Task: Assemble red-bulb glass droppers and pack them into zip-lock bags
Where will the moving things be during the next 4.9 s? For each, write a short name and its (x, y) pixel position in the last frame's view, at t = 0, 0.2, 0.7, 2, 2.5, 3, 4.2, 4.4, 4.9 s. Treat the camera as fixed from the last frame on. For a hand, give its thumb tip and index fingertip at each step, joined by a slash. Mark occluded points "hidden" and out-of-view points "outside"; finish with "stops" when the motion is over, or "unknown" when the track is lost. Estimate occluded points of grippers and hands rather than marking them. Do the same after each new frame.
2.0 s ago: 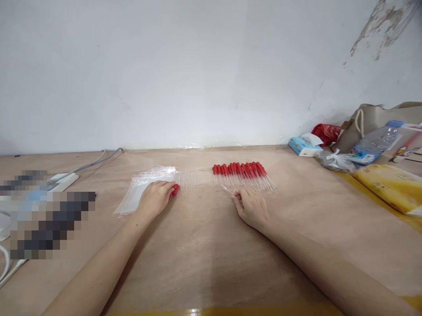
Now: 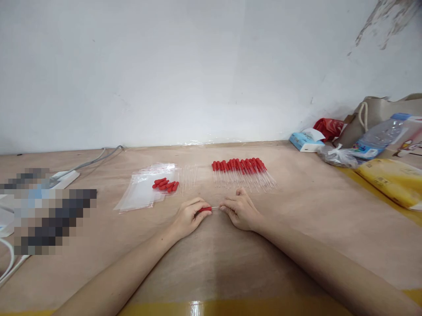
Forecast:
stack of clear zip-lock bags: (146, 187) (146, 187) (146, 187) (160, 180) stops
red rubber bulb: (206, 209) (206, 205) (209, 166) stops
clear glass dropper tube: (220, 207) (218, 205) (213, 175) hidden hidden hidden hidden hidden hidden
red rubber bulb: hidden hidden hidden (181, 176) (173, 175) (180, 171) (206, 196) (205, 199) (206, 204)
clear glass dropper tube: hidden hidden hidden (205, 179) (226, 182) (231, 191) (220, 197) (220, 200) (220, 203)
left hand: (210, 210)/(212, 210) (208, 207)/(212, 205) (202, 205)/(204, 203) (190, 178)/(191, 177) (179, 173)/(180, 175) (178, 173)/(180, 173) (205, 200)/(209, 196) (207, 203)/(209, 198) (209, 205)/(212, 206)
right hand: (223, 206)/(221, 210) (222, 206)/(221, 210) (212, 174)/(214, 180) (205, 180)/(207, 183) (230, 184)/(230, 185) (234, 196)/(235, 198) (229, 202)/(221, 198) (227, 204)/(219, 200) (229, 203)/(219, 201)

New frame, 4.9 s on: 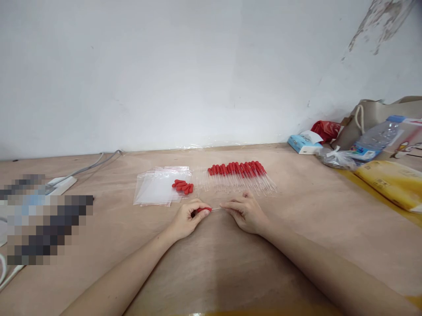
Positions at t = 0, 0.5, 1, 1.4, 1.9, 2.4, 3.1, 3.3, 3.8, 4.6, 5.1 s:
red rubber bulb: (206, 209) (204, 213) (204, 214) (215, 197) (231, 171) hidden hidden hidden hidden hidden hidden
clear glass dropper tube: (221, 208) (221, 211) (219, 211) (229, 201) (234, 180) hidden hidden hidden hidden hidden hidden
red rubber bulb: hidden hidden hidden hidden hidden hidden (181, 187) (182, 187) (189, 192) (202, 207) (205, 215)
clear glass dropper tube: hidden hidden hidden hidden hidden hidden (205, 181) (209, 172) (226, 194) (218, 208) (221, 213)
left hand: (209, 211)/(213, 212) (211, 214)/(212, 215) (212, 216)/(213, 217) (210, 210)/(209, 195) (210, 212)/(211, 209) (193, 193)/(195, 193) (183, 188)/(185, 189) (182, 187)/(184, 188) (189, 195)/(192, 190) (205, 209)/(206, 210) (210, 216)/(211, 218)
right hand: (229, 208)/(220, 207) (228, 210)/(219, 210) (223, 211)/(218, 215) (231, 199)/(231, 204) (230, 174)/(232, 179) (216, 178)/(217, 182) (207, 178)/(209, 181) (211, 176)/(213, 179) (233, 200)/(227, 198) (224, 211)/(223, 212) (225, 212)/(224, 215)

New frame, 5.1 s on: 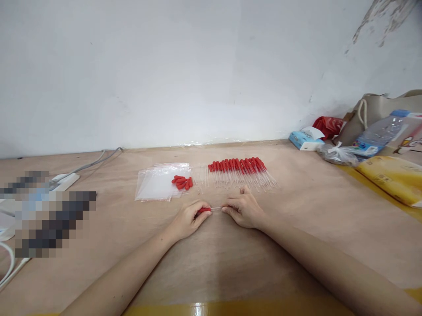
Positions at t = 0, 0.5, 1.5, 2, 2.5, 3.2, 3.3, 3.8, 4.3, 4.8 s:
red rubber bulb: (205, 210) (204, 205) (218, 166) hidden hidden hidden hidden hidden hidden hidden
clear glass dropper tube: (220, 208) (219, 205) (222, 176) hidden hidden hidden hidden hidden hidden hidden
red rubber bulb: hidden hidden hidden (180, 182) (185, 180) (204, 204) (203, 203) (205, 201) (208, 209) (206, 210)
clear glass dropper tube: hidden hidden hidden (201, 184) (208, 175) (222, 208) (222, 206) (221, 202) (222, 207) (220, 208)
left hand: (209, 211)/(211, 213) (209, 207)/(211, 206) (187, 188)/(186, 185) (186, 187)/(185, 187) (185, 187)/(187, 180) (207, 205)/(209, 205) (206, 204)/(208, 204) (207, 203)/(209, 201) (211, 210)/(214, 211) (211, 212)/(214, 211)
right hand: (224, 207)/(224, 211) (220, 204)/(223, 210) (218, 173)/(222, 179) (203, 185)/(206, 188) (215, 182)/(219, 185) (230, 210)/(234, 206) (228, 206)/(232, 206) (226, 203)/(229, 205) (226, 205)/(228, 208) (223, 205)/(226, 212)

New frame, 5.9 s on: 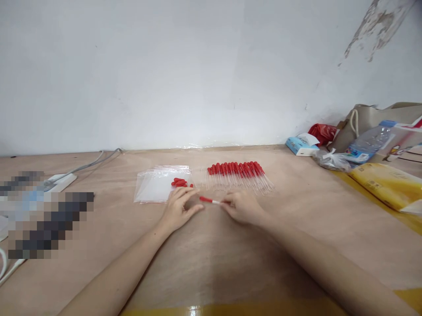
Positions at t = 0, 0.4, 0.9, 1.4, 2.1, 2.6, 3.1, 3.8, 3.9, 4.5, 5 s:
red rubber bulb: (206, 199) (214, 166) (214, 167) hidden hidden hidden hidden hidden hidden hidden hidden
clear glass dropper tube: (220, 204) (218, 176) (216, 178) hidden hidden hidden hidden hidden hidden hidden hidden
red rubber bulb: (192, 186) (192, 186) (189, 188) (186, 189) (198, 203) (201, 203) (200, 203) (202, 212) (203, 212) (215, 187) (210, 169)
clear glass dropper tube: hidden hidden hidden (197, 189) (216, 209) (220, 202) (217, 205) (218, 211) (218, 210) (229, 191) (214, 179)
left hand: (201, 204)/(201, 193) (189, 194)/(189, 189) (189, 191)/(190, 188) (183, 194)/(184, 187) (200, 207)/(201, 200) (203, 205)/(206, 202) (204, 205)/(205, 203) (208, 214)/(210, 214) (208, 214)/(210, 214) (208, 192)/(209, 181) (210, 187)/(207, 177)
right hand: (222, 203)/(222, 207) (217, 173)/(219, 179) (210, 176)/(215, 179) (198, 190)/(202, 194) (225, 212)/(228, 207) (227, 204)/(224, 204) (225, 207)/(222, 209) (223, 209)/(221, 214) (222, 209)/(220, 214) (233, 193)/(230, 198) (214, 173)/(214, 178)

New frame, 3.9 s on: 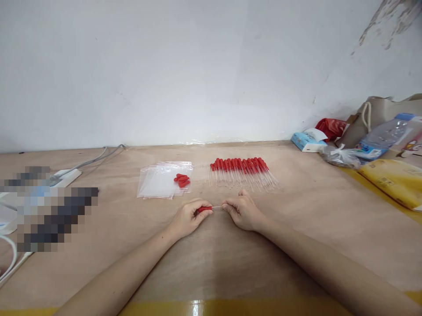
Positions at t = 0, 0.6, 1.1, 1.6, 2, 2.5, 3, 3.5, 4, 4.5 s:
red rubber bulb: (205, 208) (218, 183) (213, 165) hidden hidden hidden hidden hidden hidden hidden
clear glass dropper tube: (221, 206) (232, 187) (216, 175) hidden hidden hidden hidden hidden hidden hidden
red rubber bulb: hidden hidden hidden hidden (179, 183) (179, 184) (206, 197) (205, 199) (207, 208) (208, 210)
clear glass dropper tube: hidden hidden hidden hidden (201, 179) (206, 170) (222, 198) (221, 200) (222, 207) (223, 209)
left hand: (211, 210)/(212, 210) (211, 188)/(212, 177) (212, 183)/(210, 173) (188, 187)/(187, 176) (183, 185)/(182, 184) (183, 186)/(183, 185) (204, 200)/(210, 196) (208, 202)/(210, 198) (211, 208)/(214, 210) (213, 211)/(216, 212)
right hand: (224, 205)/(223, 210) (236, 189)/(232, 194) (217, 169)/(216, 174) (208, 180)/(211, 179) (202, 177)/(206, 179) (208, 174)/(209, 176) (233, 202)/(226, 200) (228, 206)/(224, 204) (229, 206)/(224, 208) (226, 206)/(225, 212)

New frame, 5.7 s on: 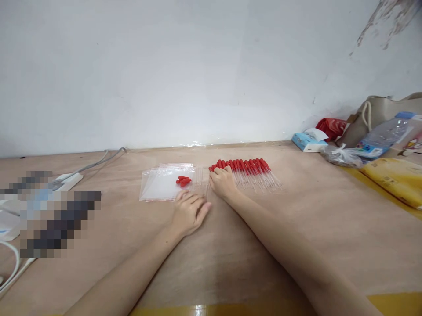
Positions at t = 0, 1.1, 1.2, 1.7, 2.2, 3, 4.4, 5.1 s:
red rubber bulb: hidden (183, 178) (184, 177) (210, 196) (211, 198) (212, 211) (212, 168) (210, 167)
clear glass dropper tube: hidden (204, 184) (207, 186) (228, 196) (224, 198) (225, 208) (208, 180) hidden
left hand: (207, 203)/(208, 202) (182, 182)/(184, 179) (183, 182)/(184, 179) (212, 203)/(208, 200) (213, 204)/(210, 199) (216, 213)/(217, 211) (198, 195)/(198, 187) (185, 187)/(188, 182)
right hand: (211, 177)/(211, 180) (205, 192)/(208, 194) (209, 191)/(212, 191) (231, 199)/(227, 198) (228, 202)/(226, 201) (231, 206)/(227, 208) (216, 174)/(216, 173) (207, 178)/(209, 180)

